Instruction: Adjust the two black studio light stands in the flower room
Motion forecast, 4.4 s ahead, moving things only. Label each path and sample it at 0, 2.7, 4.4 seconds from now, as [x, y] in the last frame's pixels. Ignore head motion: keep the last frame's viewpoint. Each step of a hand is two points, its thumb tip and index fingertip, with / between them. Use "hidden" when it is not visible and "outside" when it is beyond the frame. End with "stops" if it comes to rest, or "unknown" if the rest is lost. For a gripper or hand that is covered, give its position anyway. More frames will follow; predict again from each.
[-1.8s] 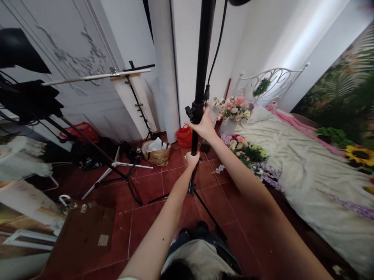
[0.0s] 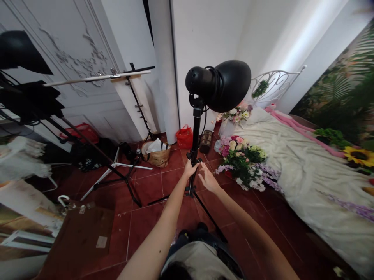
black light stand with dome lamp: [195, 142] [196, 141] outside
right hand: [201, 175]/[199, 171] [198, 161]/[196, 163] unknown

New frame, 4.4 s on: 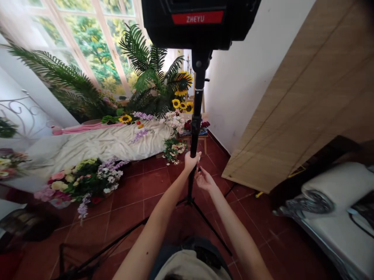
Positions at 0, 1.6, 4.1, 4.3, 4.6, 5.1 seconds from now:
black light stand with ZHEYU LED light: [196, 124] [195, 124] [194, 148] stops
right hand: [200, 168]/[198, 169] [204, 164]/[203, 168] [201, 167]/[203, 165] [201, 165]/[201, 166] [199, 174]/[200, 175] [200, 167]/[200, 177]

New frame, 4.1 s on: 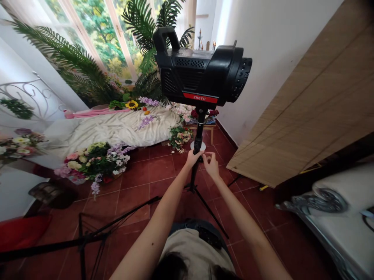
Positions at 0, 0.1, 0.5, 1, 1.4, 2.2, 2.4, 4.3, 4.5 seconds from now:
right hand: [204, 157]/[206, 155] [204, 155]/[205, 156] [202, 163]/[203, 164] [203, 156]/[202, 167] [202, 159]/[206, 166] unknown

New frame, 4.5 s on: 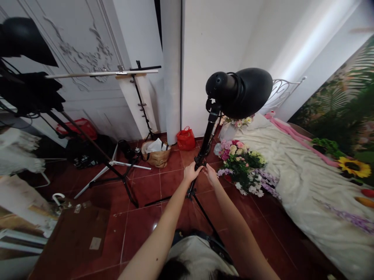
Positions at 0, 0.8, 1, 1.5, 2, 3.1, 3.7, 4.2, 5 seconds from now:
black light stand with dome lamp: [206, 144] [205, 144] [205, 143] [205, 140] [207, 138] [213, 114] stops
left hand: [203, 167]/[198, 164] [203, 167]/[198, 164] [203, 167]/[197, 164] [201, 167]/[198, 163] [198, 163]/[197, 158] [201, 158]/[199, 153] stops
right hand: [206, 163]/[202, 164] [202, 156]/[202, 157] [208, 170]/[205, 167] [197, 165]/[199, 160] [197, 154]/[198, 153] [208, 165]/[205, 161] [205, 155]/[206, 156] [201, 157]/[202, 160] [206, 160]/[205, 163]

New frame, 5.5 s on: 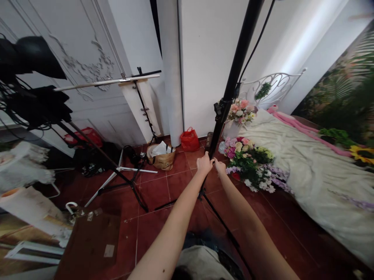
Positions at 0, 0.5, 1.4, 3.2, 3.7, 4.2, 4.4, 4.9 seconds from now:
black light stand with dome lamp: [222, 110] [224, 113] [278, 259] stops
left hand: [213, 160]/[208, 154] [215, 161]/[208, 154] outside unknown

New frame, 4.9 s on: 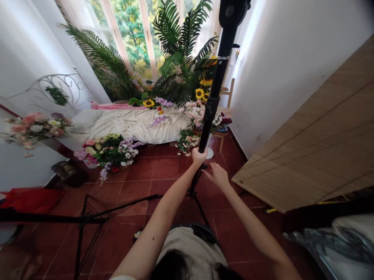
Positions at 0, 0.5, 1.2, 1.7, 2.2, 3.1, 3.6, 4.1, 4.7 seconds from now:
black light stand with dome lamp: [50, 219] [50, 219] [50, 219] [50, 219] [50, 219] [50, 219] [50, 219] [50, 219] outside
black light stand with ZHEYU LED light: [211, 109] [210, 109] [211, 109] [211, 108] [210, 108] [219, 113] [219, 113] hidden hidden
left hand: [208, 149]/[205, 153] [207, 149]/[204, 153] [207, 150]/[204, 154] [207, 150]/[206, 154] [209, 150]/[207, 155] [160, 214]/[160, 217] [100, 257]/[102, 260] outside outside
right hand: [204, 171]/[208, 169] [204, 168]/[205, 173] [207, 163]/[205, 174] [205, 166]/[205, 173] [205, 167]/[205, 169] [206, 168]/[203, 170] [176, 170]/[178, 163] unknown

